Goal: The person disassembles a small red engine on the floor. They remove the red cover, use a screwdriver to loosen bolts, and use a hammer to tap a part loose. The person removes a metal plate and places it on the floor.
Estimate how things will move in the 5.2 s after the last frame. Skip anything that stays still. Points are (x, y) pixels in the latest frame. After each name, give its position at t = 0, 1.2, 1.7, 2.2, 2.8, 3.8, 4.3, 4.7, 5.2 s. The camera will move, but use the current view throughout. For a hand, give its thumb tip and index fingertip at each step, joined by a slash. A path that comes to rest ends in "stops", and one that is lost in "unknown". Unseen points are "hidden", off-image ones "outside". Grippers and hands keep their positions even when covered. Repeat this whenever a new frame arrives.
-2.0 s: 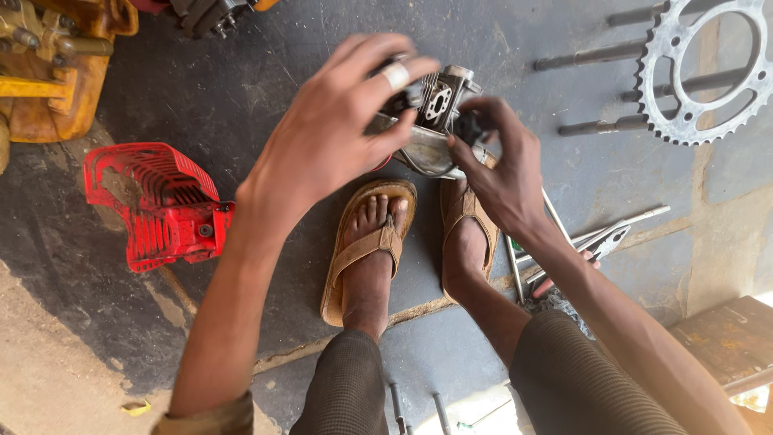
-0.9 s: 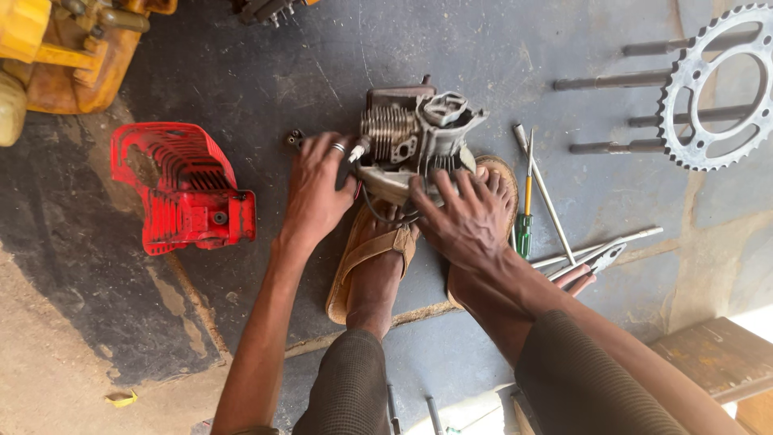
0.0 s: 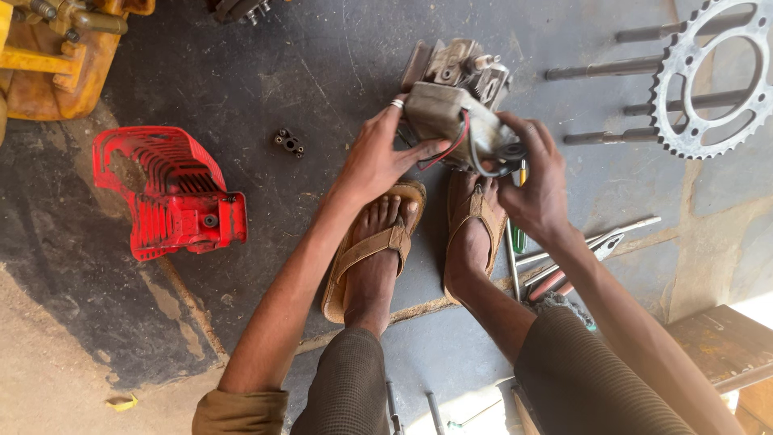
small grey metal engine block: (457, 106) (454, 97) (421, 110) (411, 119) (397, 110) (440, 105) (459, 96) (464, 92) (475, 96)
left hand: (443, 150)/(418, 106) (423, 114)/(386, 38) (414, 106)/(371, 60) (420, 125)/(362, 88) (403, 168)/(339, 87) (455, 159)/(426, 72) (486, 152)/(457, 55) (493, 147)/(466, 51) (498, 153)/(479, 54)
right hand: (499, 165)/(496, 116) (508, 116)/(510, 79) (477, 121)/(472, 95) (567, 226)/(565, 212) (459, 169)/(478, 153) (457, 181)/(482, 163) (470, 185)/(489, 173) (470, 185)/(489, 173) (584, 251)/(585, 240)

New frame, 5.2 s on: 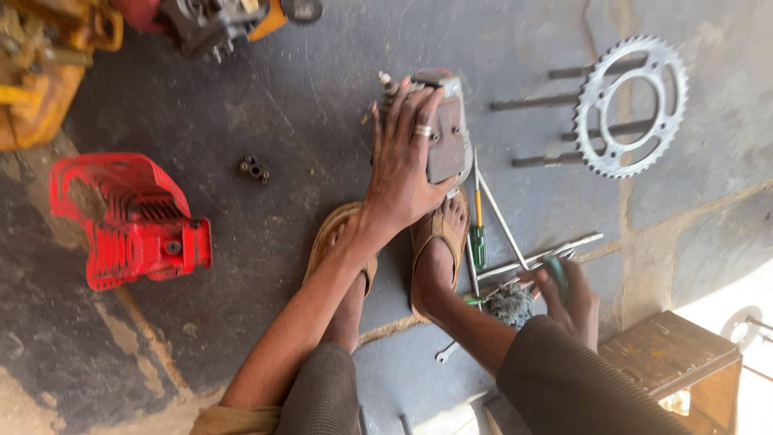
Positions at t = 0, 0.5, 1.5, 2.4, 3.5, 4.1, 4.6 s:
small grey metal engine block: (432, 130) (408, 176) (436, 159) (442, 151) (436, 141) stops
green T-handle wrench: (551, 273) (518, 209) (568, 175) (587, 154) (577, 146) (534, 168) (507, 169)
left hand: (458, 180)/(434, 94) (424, 217)/(419, 133) (453, 198)/(451, 144) (472, 188)/(470, 130) (453, 184)/(456, 88) (445, 190)/(462, 96) (444, 201)/(464, 104)
right hand: (540, 269)/(541, 258) (514, 201)/(514, 185) (565, 166)/(562, 149) (590, 141)/(589, 126) (578, 134)/(595, 120) (543, 151)/(556, 175) (487, 215)/(512, 183)

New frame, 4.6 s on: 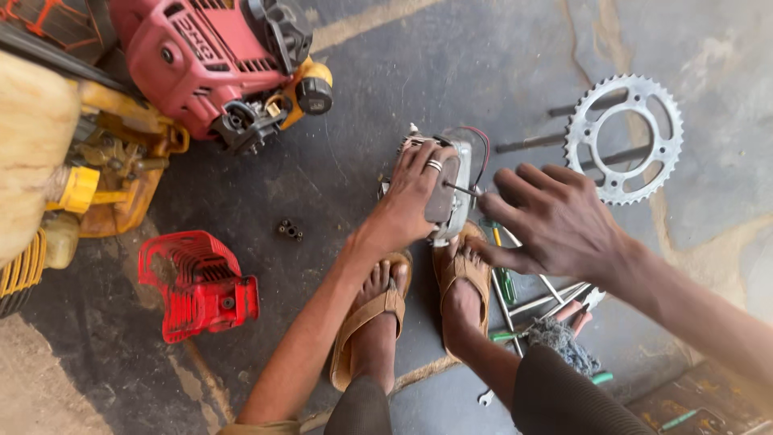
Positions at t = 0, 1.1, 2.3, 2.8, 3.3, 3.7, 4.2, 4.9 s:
small grey metal engine block: (435, 185) (450, 195) (453, 193) (451, 196) (453, 199) (450, 183) stops
green T-handle wrench: (486, 197) (521, 172) (533, 198) (530, 220) (524, 219) (536, 229) (533, 223) (525, 217)
left hand: (454, 230)/(453, 153) (446, 253)/(434, 160) (457, 243)/(447, 182) (457, 247)/(449, 189) (465, 259)/(459, 188) (476, 222)/(512, 218) (504, 231)/(500, 213) (501, 221)/(507, 208)
right hand: (475, 234)/(493, 207) (519, 178)/(514, 188) (527, 230)/(535, 166) (515, 251)/(522, 184) (524, 259)/(530, 227) (550, 245)/(536, 233) (541, 251)/(560, 201) (567, 219)/(590, 194)

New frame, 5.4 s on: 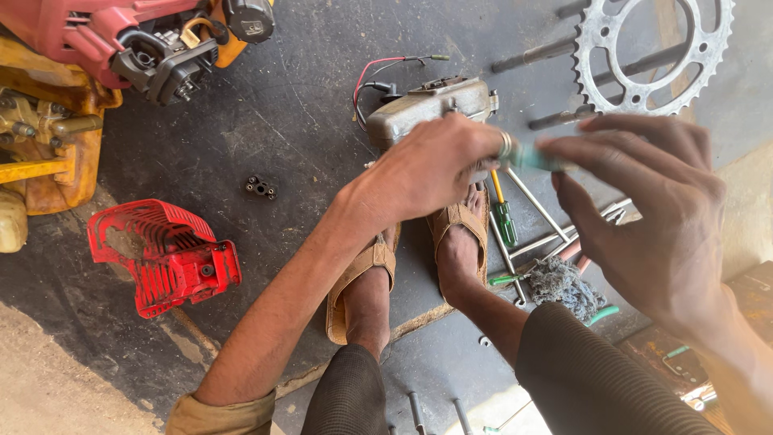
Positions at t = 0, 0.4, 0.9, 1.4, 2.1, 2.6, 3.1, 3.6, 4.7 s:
green T-handle wrench: (527, 157) (536, 169) (539, 142) (548, 132) (535, 160) (545, 163) (546, 177) (539, 167) (556, 168)
left hand: (467, 170)/(499, 163) (486, 159)/(501, 149) (482, 145)/(520, 136) (486, 144)/(515, 132) (493, 160)/(499, 150) (474, 163)/(518, 156) (495, 170)/(497, 155) (471, 160)/(517, 151) (472, 173)/(519, 157)
right hand: (564, 174)/(555, 134) (599, 156)/(654, 108) (566, 173)/(609, 117) (568, 174)/(605, 123) (572, 173)/(585, 130) (556, 179)/(548, 150) (572, 177)/(607, 129) (552, 189)/(532, 175) (550, 209)/(544, 187)

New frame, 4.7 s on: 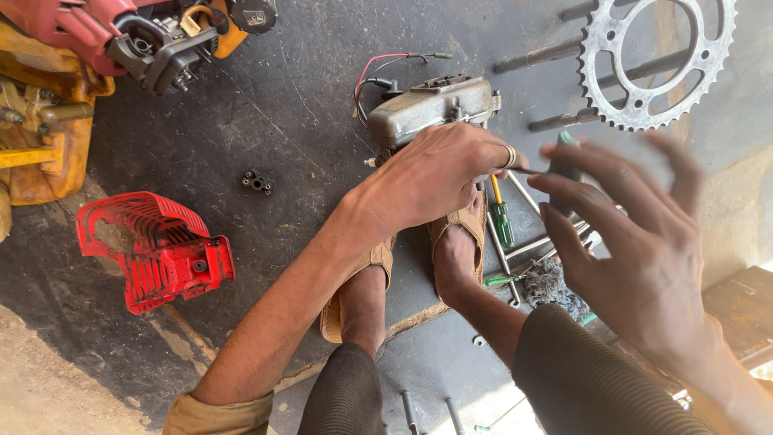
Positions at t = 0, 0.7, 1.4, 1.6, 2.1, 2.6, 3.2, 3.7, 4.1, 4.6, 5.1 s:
green T-handle wrench: (558, 173) (557, 174) (541, 181) (545, 193) (543, 183) (556, 187) (551, 186) (543, 174) (589, 163) (557, 186) (546, 179)
left hand: (473, 176)/(520, 161) (504, 174)/(524, 170) (493, 169)/(493, 160) (499, 188)/(509, 179) (503, 181)/(495, 163) (470, 174)/(520, 164) (509, 196)/(514, 153) (465, 200)/(474, 143) (449, 163)/(453, 148) (464, 166)/(453, 151) (454, 172)/(460, 138)
right hand: (551, 213)/(547, 192) (554, 213)/(570, 175) (570, 203)/(578, 156) (573, 192)/(556, 172) (606, 164)/(647, 124) (578, 178)/(560, 151) (537, 211)/(551, 147) (535, 186)/(539, 154) (579, 163)/(591, 149) (552, 183)/(558, 172) (541, 177)/(554, 156)

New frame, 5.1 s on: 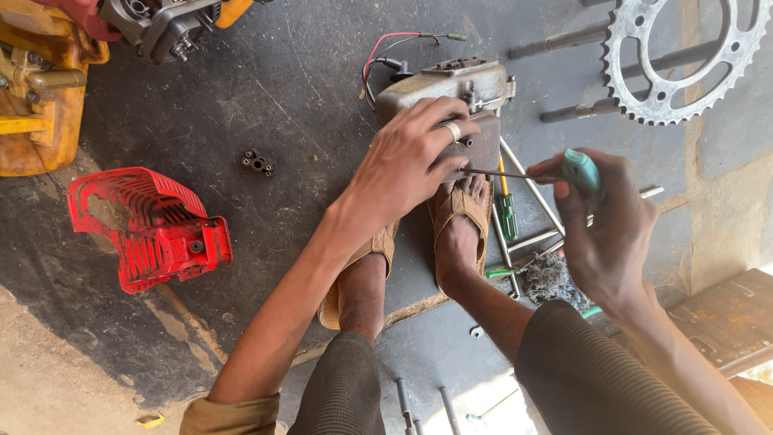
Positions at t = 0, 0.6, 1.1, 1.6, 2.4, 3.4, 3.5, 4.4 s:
green T-handle wrench: (568, 178) (526, 195) (491, 208) (559, 182) (582, 190) (582, 184) stops
left hand: (467, 164)/(477, 129) (453, 182)/(467, 83) (426, 187)/(488, 104) (448, 184)/(498, 96) (478, 206)/(471, 97) (523, 174)/(537, 172) (536, 189)/(535, 174) (533, 191)/(527, 170)
right hand: (563, 176)/(578, 155) (522, 191)/(529, 194) (503, 211)/(513, 233) (529, 222)/(526, 178) (593, 215)/(596, 172) (627, 195)/(673, 150) (619, 198)/(641, 161) (444, 208)/(435, 222)

